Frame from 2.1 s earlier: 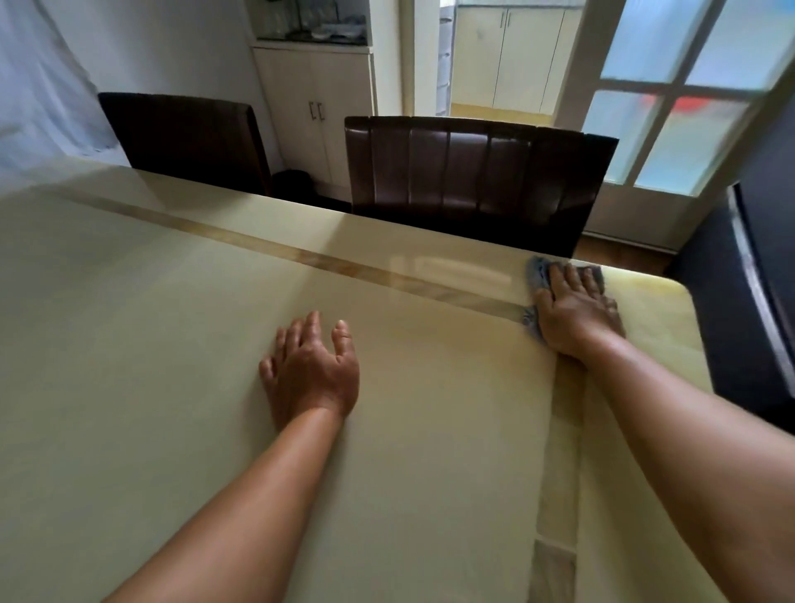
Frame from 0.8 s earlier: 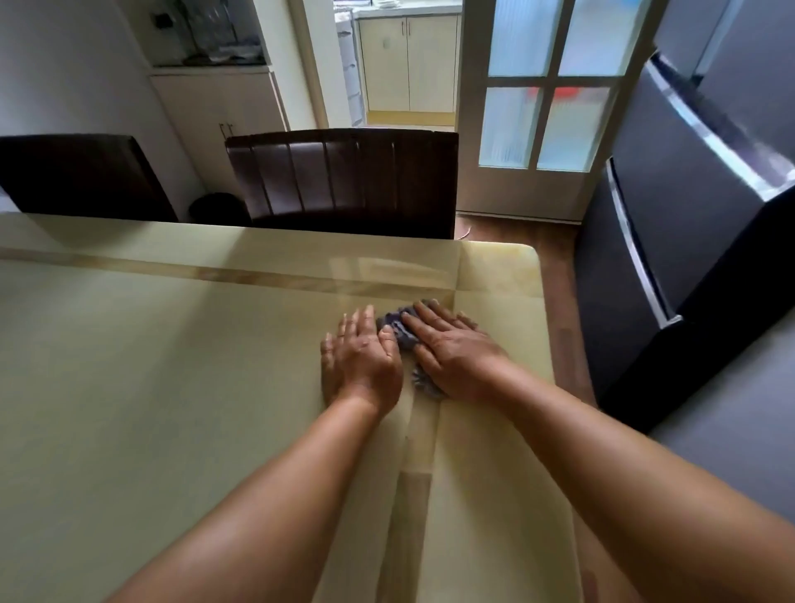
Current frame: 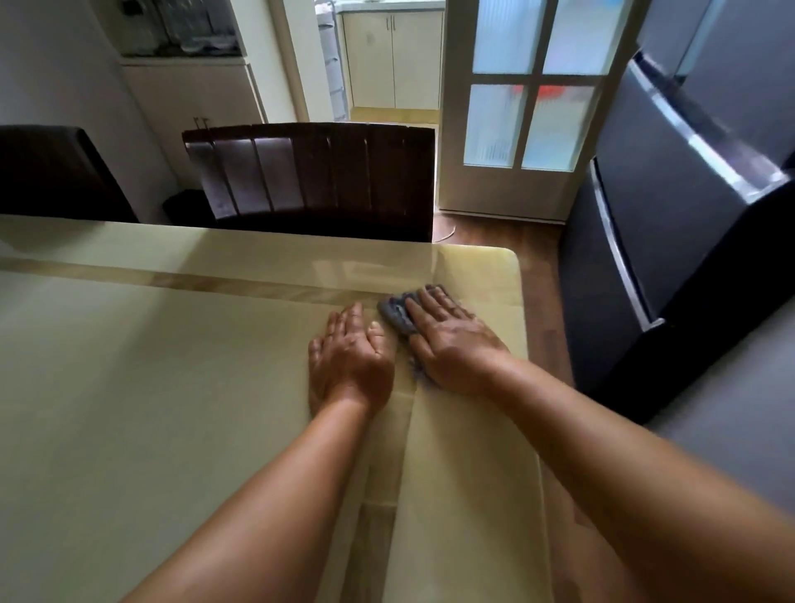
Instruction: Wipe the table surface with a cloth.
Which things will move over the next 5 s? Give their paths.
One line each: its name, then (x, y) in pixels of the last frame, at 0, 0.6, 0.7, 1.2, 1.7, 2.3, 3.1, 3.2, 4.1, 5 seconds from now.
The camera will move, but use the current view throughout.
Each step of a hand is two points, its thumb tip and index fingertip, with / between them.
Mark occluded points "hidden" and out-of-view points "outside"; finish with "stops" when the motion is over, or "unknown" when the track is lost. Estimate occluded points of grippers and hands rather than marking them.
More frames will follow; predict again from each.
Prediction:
gray wiping cloth: (417, 326) (446, 401) (407, 451) outside (340, 392) outside hidden hidden hidden hidden
left hand: (372, 322)/(356, 296) (327, 405)/(324, 370) (301, 448)/(297, 403) outside/(64, 591) outside/(45, 579) outside unknown
right hand: (407, 326)/(408, 286) (431, 402)/(433, 347) (389, 461)/(388, 394) outside (334, 388)/(349, 344) outside outside outside unknown

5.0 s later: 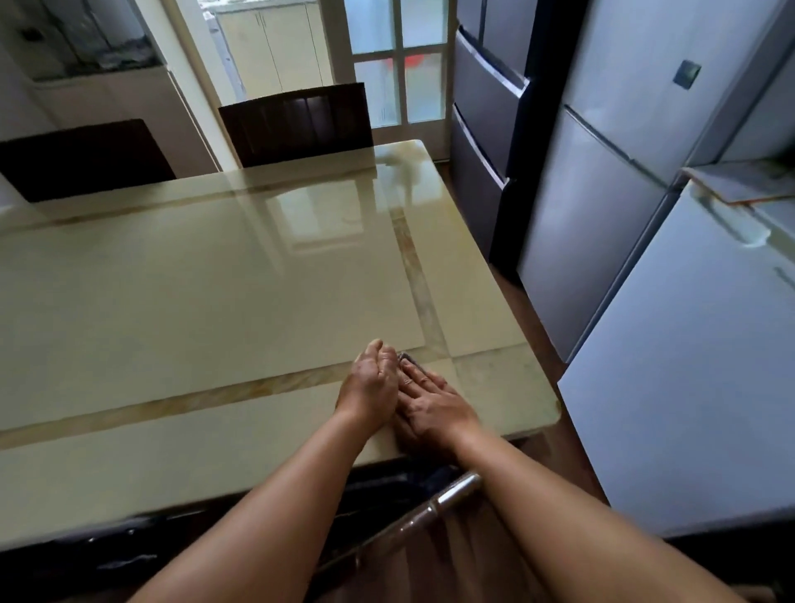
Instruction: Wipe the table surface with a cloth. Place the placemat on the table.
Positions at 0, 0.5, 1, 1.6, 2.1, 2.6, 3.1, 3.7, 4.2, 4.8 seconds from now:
gray wiping cloth: (411, 385) (555, 359) (782, 416) hidden hidden hidden hidden hidden hidden hidden
left hand: (391, 346)/(380, 336) (471, 340)/(459, 339) (789, 384)/(794, 387) unknown
right hand: (384, 407)/(378, 365) (554, 362)/(559, 332) (734, 425)/outside unknown

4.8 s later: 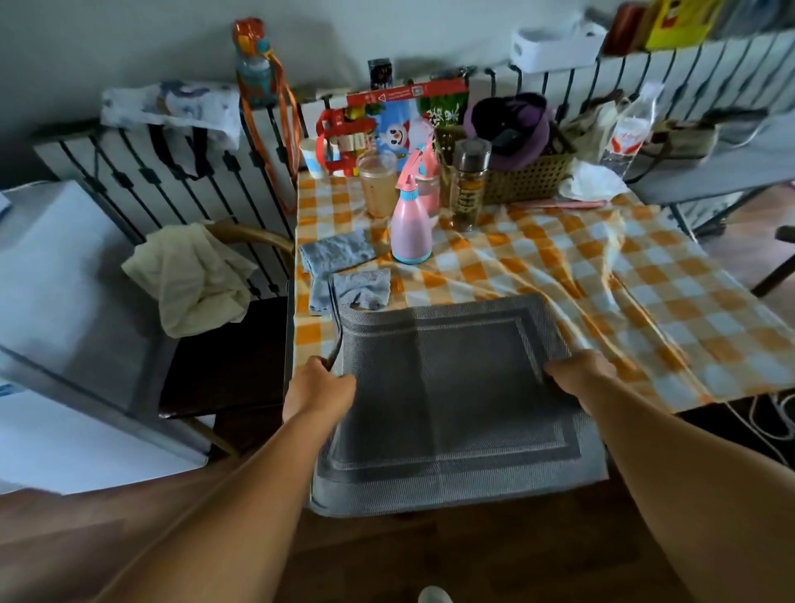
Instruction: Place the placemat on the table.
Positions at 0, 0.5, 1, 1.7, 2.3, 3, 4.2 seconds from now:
gray woven placemat: (450, 398) (454, 403) (455, 400) (306, 410) outside hidden outside
left hand: (346, 373)/(333, 368) (358, 367)/(345, 361) (352, 363)/(335, 356) (235, 357)/(242, 359) unknown
right hand: (544, 366)/(580, 369) (550, 374)/(576, 346) (555, 367)/(563, 363) (250, 304)/(266, 281) unknown

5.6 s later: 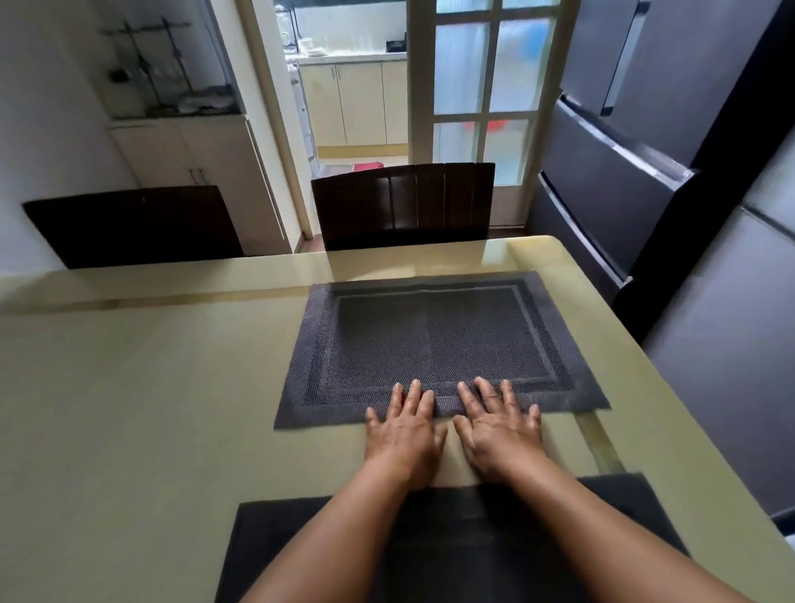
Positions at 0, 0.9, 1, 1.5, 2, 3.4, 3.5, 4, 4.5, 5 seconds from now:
gray woven placemat: (432, 342) (438, 317) stops
gray woven placemat: (453, 553) (453, 553) outside outside (32, 529) (73, 348) (59, 353) stops
gray woven placemat: hidden hidden hidden (575, 510) (575, 510) (575, 510) (575, 510) (575, 510) outside outside
left hand: (443, 419)/(429, 383) outside outside outside outside (30, 426)/(36, 390) (36, 443)/(42, 400) outside/(125, 531) outside outside
right hand: (454, 411)/(460, 376) outside/(458, 601) outside outside outside (37, 432)/(82, 375) (29, 443)/(69, 388) (117, 595)/(147, 524) outside outside

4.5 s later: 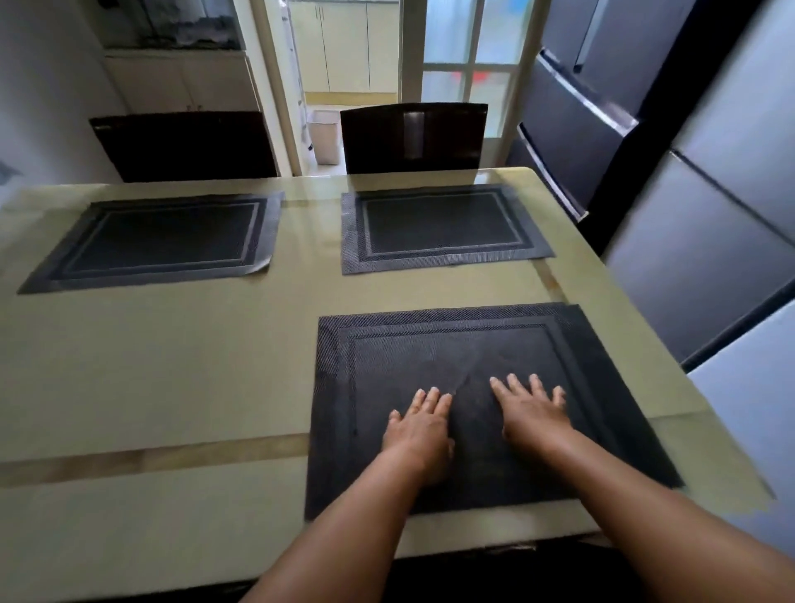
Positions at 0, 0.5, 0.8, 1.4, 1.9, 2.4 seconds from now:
gray woven placemat: (472, 398) (277, 420) (142, 449) (68, 444) stops
left hand: (448, 434)/(445, 386) (271, 460)/(268, 409) (120, 494)/(120, 438) (26, 493)/(40, 435) (103, 487)/(106, 425) (359, 475)/(369, 422)
right hand: (513, 411)/(492, 370) (333, 455)/(310, 405) (201, 464)/(170, 430) (108, 482)/(95, 428) (122, 472)/(120, 424) (429, 437)/(410, 395)

